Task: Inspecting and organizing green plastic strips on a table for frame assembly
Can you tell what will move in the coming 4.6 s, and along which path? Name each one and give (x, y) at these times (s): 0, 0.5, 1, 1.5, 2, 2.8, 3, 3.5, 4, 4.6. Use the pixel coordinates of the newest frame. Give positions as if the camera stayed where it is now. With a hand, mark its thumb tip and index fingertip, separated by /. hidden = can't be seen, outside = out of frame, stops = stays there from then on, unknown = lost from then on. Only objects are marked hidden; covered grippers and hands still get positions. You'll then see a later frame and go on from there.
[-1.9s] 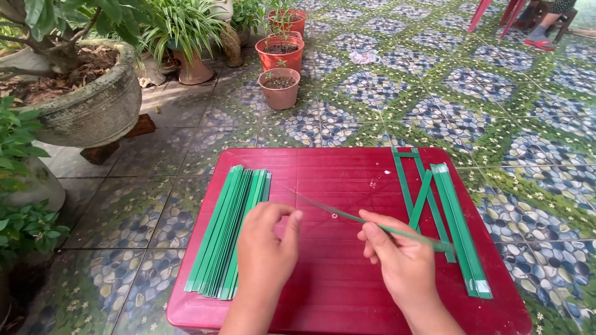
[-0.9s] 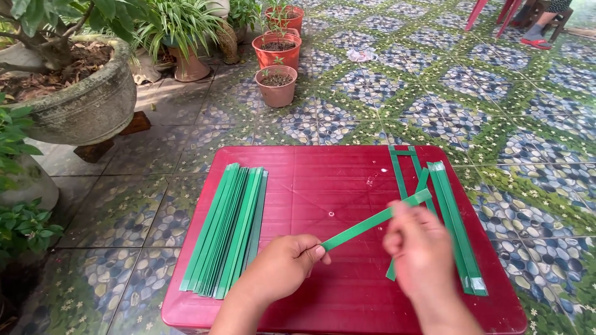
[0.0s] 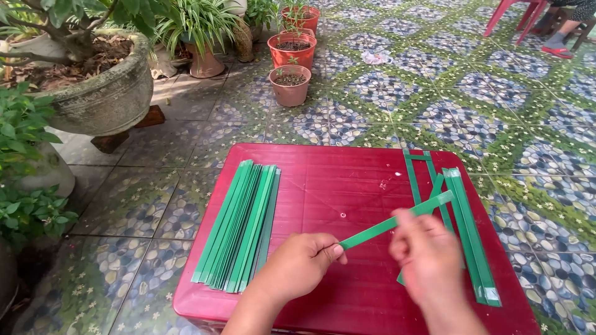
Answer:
green plastic strip: (372, 232) (374, 230) (378, 229) (423, 235) (433, 235) stops
green plastic strip: hidden hidden hidden (257, 223) (262, 221) (364, 236) (366, 236) (363, 237) (366, 236) (357, 236)
left hand: (338, 248)/(342, 266) (335, 247)/(338, 265) (343, 248)/(344, 263) (269, 236)/(257, 221) (243, 242)/(253, 228) (336, 247)/(341, 254) (341, 246)/(338, 256) (338, 244)/(332, 256) (336, 244)/(335, 256) (333, 243)/(333, 255)
right hand: (400, 212)/(405, 228) (368, 227)/(369, 243) (356, 230)/(358, 250) (413, 220)/(430, 253) (410, 219)/(413, 227) (418, 205)/(409, 207) (353, 233)/(357, 254) (345, 238)/(349, 254) (354, 233)/(357, 254) (419, 204)/(415, 207)

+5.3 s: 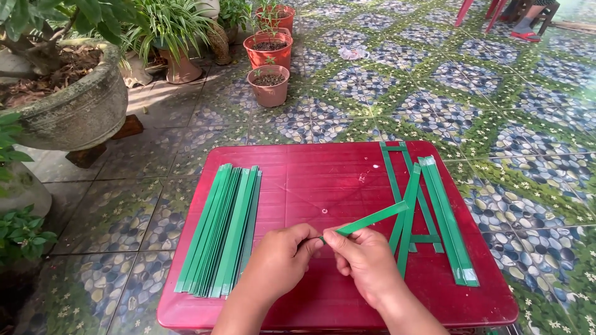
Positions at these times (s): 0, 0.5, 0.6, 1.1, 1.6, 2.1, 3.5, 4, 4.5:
left hand: (319, 240)/(312, 252) (317, 240)/(314, 253) (311, 237)/(312, 252) (312, 240)/(313, 253) (317, 241)/(319, 254) (320, 242)/(321, 256) (316, 247)/(310, 264) stops
right hand: (325, 232)/(326, 245) (323, 232)/(331, 251) (349, 214)/(355, 235) (368, 203)/(377, 215) (382, 197)/(381, 204) (372, 200)/(381, 218) (408, 190)/(400, 187) (401, 195)/(394, 194) (380, 200)/(376, 203)

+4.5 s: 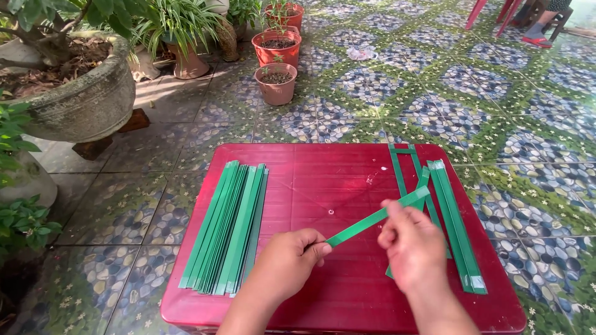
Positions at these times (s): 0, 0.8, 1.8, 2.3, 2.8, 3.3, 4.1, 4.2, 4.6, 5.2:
green plastic strip: (356, 229) (360, 224) (360, 229) (359, 227) (359, 230) (358, 232) (419, 220) (427, 227) (427, 235) (427, 235)
green plastic strip: hidden hidden hidden hidden hidden hidden hidden (249, 223) (250, 224) (327, 222)
left hand: (326, 246)/(319, 264) (326, 244)/(321, 258) (328, 246)/(329, 263) (328, 244)/(333, 263) (328, 246)/(308, 266) (330, 244)/(320, 268) (251, 234)/(244, 220) (244, 239)/(244, 222) (230, 249)/(238, 220) (311, 237)/(316, 239)
right hand: (390, 202)/(385, 205) (392, 199)/(389, 200) (380, 208)/(384, 217) (363, 217)/(363, 234) (339, 232)/(350, 250) (328, 237)/(333, 256) (413, 209)/(418, 234) (420, 213)/(426, 230) (413, 211)/(407, 219) (394, 200)/(382, 194)

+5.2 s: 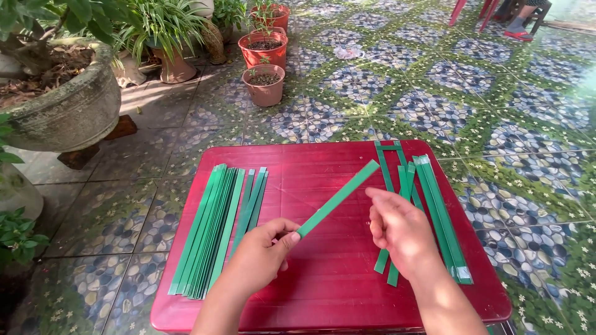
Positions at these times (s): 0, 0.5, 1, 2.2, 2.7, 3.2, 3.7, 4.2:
green plastic strip: (312, 221) (339, 228) (339, 226) (340, 223) (347, 224) (343, 225) (340, 225) (347, 225)
left hand: (296, 237)/(302, 238) (307, 244)/(307, 255) (306, 242)/(306, 252) (303, 242)/(303, 252) (316, 255)/(312, 245) (310, 244)/(314, 252) (306, 243)/(309, 253) (313, 245)/(314, 253)
right hand: (375, 197)/(365, 191) (377, 197)/(383, 210) (366, 202)/(374, 218) (353, 207)/(364, 229) (340, 221)/(331, 215) (362, 204)/(370, 220) (354, 210)/(362, 232) (329, 227)/(337, 245)

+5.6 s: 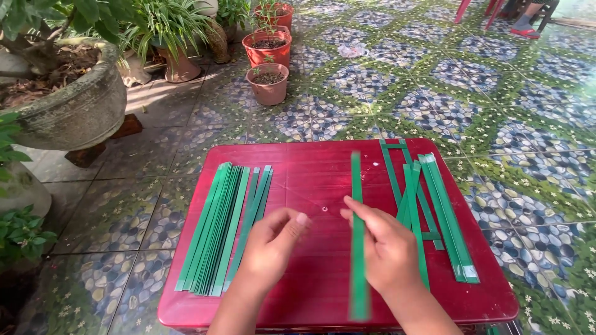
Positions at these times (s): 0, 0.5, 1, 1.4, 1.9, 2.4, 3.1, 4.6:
green plastic strip: (358, 228) (343, 217) (354, 219) (349, 224) (350, 222) (351, 222) (357, 215) (347, 225)
left hand: (304, 216)/(310, 229) (318, 241)/(321, 242) (317, 243)/(320, 247) (309, 244)/(313, 248) (313, 241)/(316, 248) (311, 241)/(316, 246) (319, 245)/(324, 225) (311, 244)/(308, 263)
right hand: (362, 222)/(347, 199) (351, 216)/(364, 196) (350, 214)/(353, 228) (389, 193)/(386, 197) (357, 209)/(366, 233) (328, 226)/(338, 247) (353, 214)/(341, 214) (342, 218)/(343, 232)

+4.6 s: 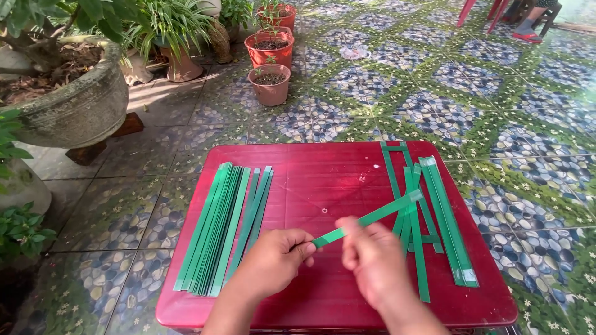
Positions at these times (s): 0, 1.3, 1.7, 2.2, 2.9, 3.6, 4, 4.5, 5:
green plastic strip: (348, 228) (410, 220) (414, 231) stops
dark green plastic strip: hidden (248, 227) (248, 227) (252, 227) (294, 214) (356, 220) stops
left hand: (311, 246)/(309, 265) (249, 242)/(237, 226) (236, 245)/(238, 234) (243, 244)/(239, 233) (288, 223)/(292, 223) (319, 243)/(319, 249) (311, 245)/(310, 252) (310, 245)/(310, 252) (314, 245)/(315, 250)
right hand: (344, 221)/(344, 234) (404, 212)/(418, 216) (411, 208)/(423, 230) (388, 210)/(391, 225) (386, 214)/(344, 217) (357, 211)/(363, 232) (379, 199)/(389, 220) (374, 206)/(378, 219) (337, 224)/(345, 245)

